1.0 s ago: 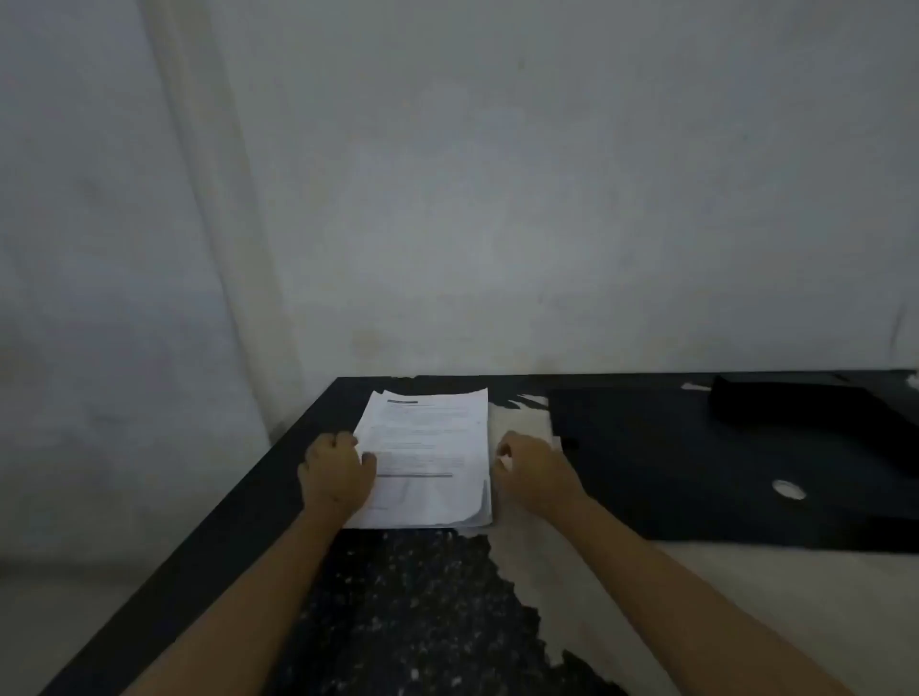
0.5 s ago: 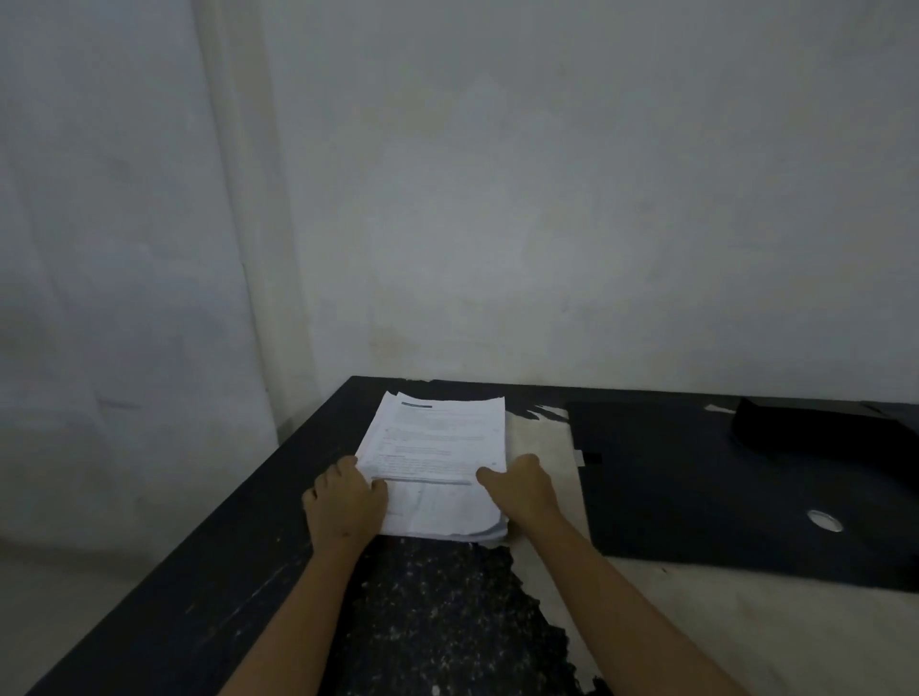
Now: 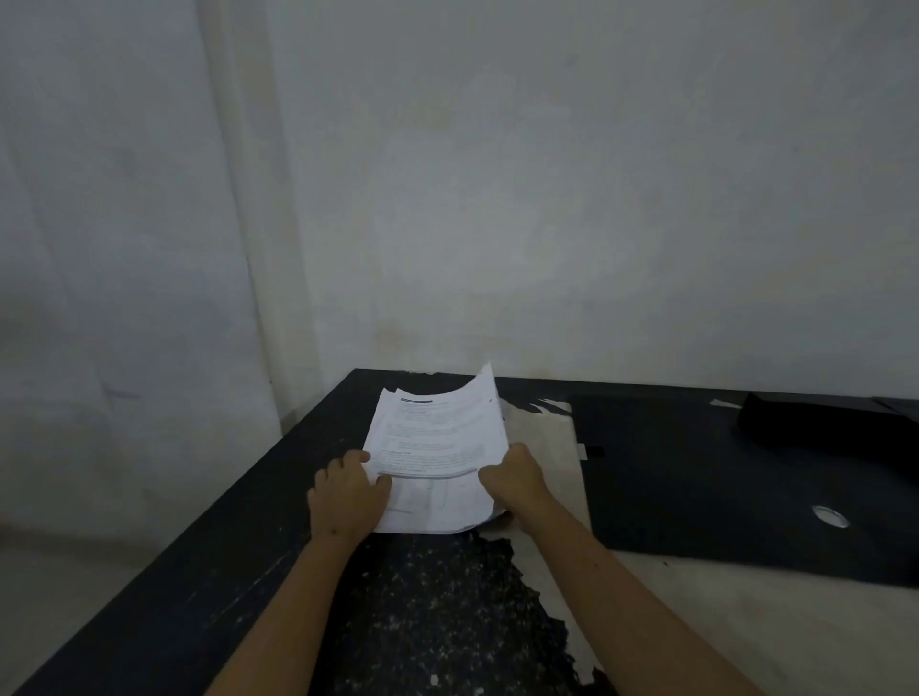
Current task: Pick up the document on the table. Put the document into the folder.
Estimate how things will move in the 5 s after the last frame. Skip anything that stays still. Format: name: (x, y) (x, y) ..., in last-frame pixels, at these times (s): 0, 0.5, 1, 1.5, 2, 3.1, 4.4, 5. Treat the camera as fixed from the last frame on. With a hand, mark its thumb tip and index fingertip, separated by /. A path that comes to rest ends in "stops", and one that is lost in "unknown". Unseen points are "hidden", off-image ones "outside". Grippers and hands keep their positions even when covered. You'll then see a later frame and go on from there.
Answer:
stack of printed white papers: (435, 456) (457, 448) (606, 435) (680, 460) (724, 484) (775, 484) outside outside
black box folder: (775, 485) (775, 485) (775, 485) (775, 485) (879, 512) (902, 518) (839, 497) (833, 493)
left hand: (383, 473)/(362, 451) (391, 464)/(364, 447) (536, 429)/(538, 415) (617, 446)/(602, 437) (635, 458)/(623, 440) (684, 460)/(660, 430) (814, 495)/(789, 472) (601, 469)/(600, 458)
right hand: (486, 470)/(483, 465) (525, 478)/(528, 455) (690, 456)/(679, 446) outside outside outside outside (717, 562)/(702, 505)

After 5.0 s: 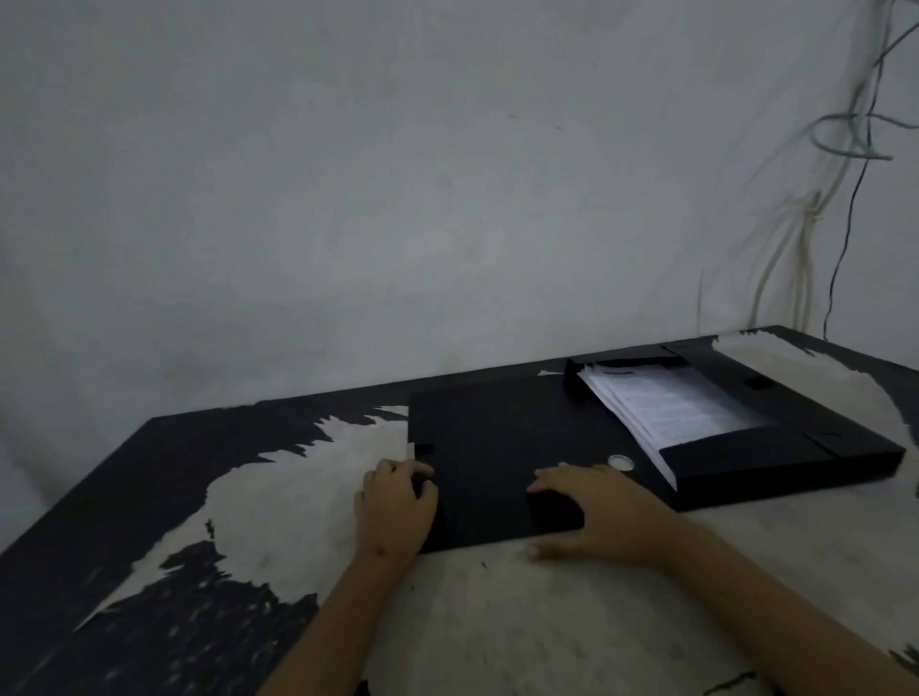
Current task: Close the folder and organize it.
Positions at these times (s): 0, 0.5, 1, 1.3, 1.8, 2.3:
black box folder: (632, 438) (624, 431) (699, 425) (752, 412) (748, 411) (731, 419)
left hand: (427, 474)/(427, 461) (377, 445)/(387, 437) (447, 372)/(487, 347) (631, 324)/(679, 316) (727, 438)/(703, 410) (712, 418)/(703, 390)
right hand: (526, 547)/(520, 486) (535, 493)/(526, 471) (542, 380)/(539, 334) (662, 277)/(659, 233) (840, 402)/(853, 385) (713, 397)/(738, 375)

